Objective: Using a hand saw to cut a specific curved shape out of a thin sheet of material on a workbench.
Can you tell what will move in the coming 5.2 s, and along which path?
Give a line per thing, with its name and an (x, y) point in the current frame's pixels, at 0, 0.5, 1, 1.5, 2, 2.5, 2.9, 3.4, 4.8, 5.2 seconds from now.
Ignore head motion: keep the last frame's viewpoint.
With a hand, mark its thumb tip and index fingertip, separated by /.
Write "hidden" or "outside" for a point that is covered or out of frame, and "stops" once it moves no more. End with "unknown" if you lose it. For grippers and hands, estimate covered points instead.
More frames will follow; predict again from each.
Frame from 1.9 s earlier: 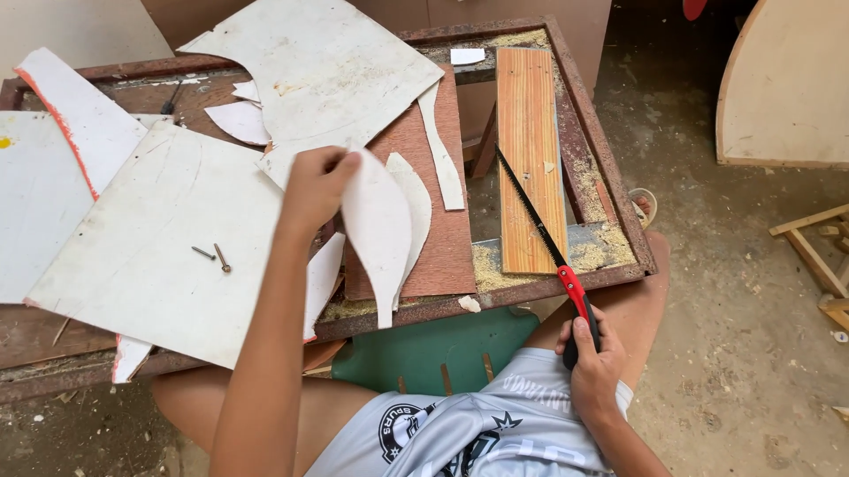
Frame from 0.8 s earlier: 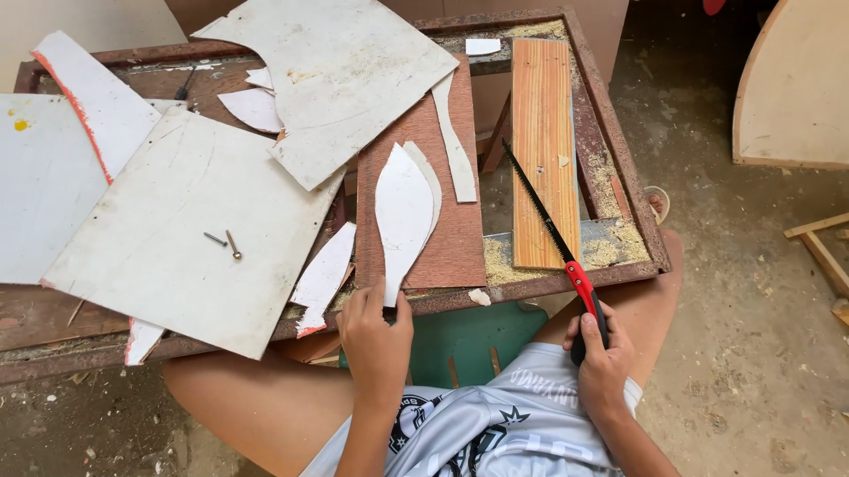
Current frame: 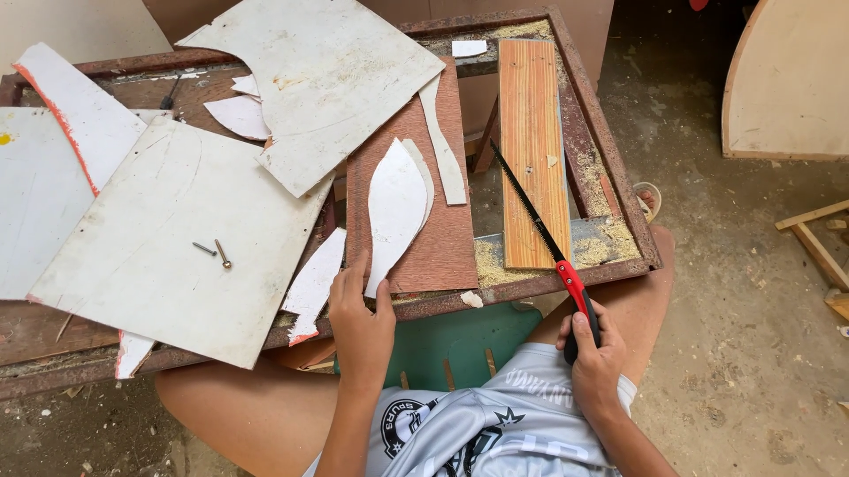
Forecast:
white leaf-shaped cutout: (395, 209) (404, 204) (404, 206) (395, 206) (354, 220) (269, 211) (146, 215) (109, 216) stops
large white sheet with curved notch: (329, 82) (329, 82) (329, 82) (329, 82) (329, 82) (329, 82) (329, 82) (329, 82) (295, 43) (308, 68)
white leaf-shaped cutout: (241, 118) (241, 118) (241, 118) (241, 118) (241, 118) (241, 118) (241, 118) (250, 110) (189, 48) (83, 43)
left hand: (381, 282)/(364, 250) (378, 275)/(351, 237) (379, 282)/(367, 266) (373, 278)/(360, 270) (311, 296)/(299, 299) (190, 301)/(199, 282) (124, 308)/(107, 278) (244, 100)/(228, 73) (154, 19)/(196, 45) outside

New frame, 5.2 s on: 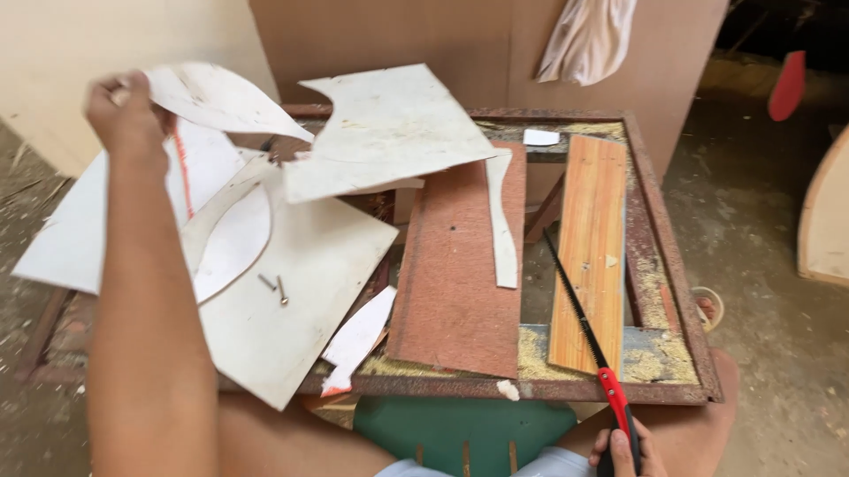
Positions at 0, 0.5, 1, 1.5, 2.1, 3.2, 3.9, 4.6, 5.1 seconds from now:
white leaf-shaped cutout: (219, 101) (125, 202) (206, 263) (243, 234) (251, 220) (256, 227) (253, 232) (256, 233) (249, 239)
left hand: (139, 70)/(127, 81) (93, 98)/(115, 88) (220, 216)/(198, 197) (272, 249)/(228, 215) (269, 224)/(256, 182) (264, 215)/(266, 180) (262, 205)/(262, 181) (251, 199)/(247, 209) (277, 261)/(216, 214)

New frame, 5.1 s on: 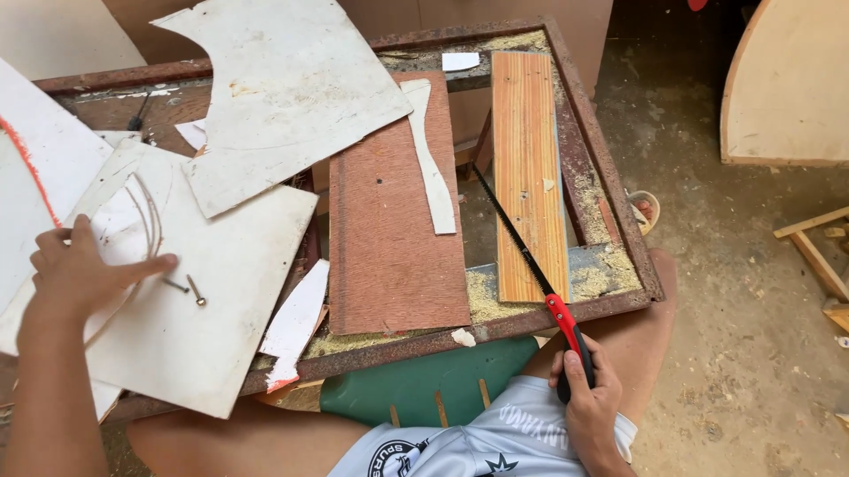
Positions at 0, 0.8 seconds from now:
left hand: (174, 261)/(80, 220) (166, 240)/(98, 220)

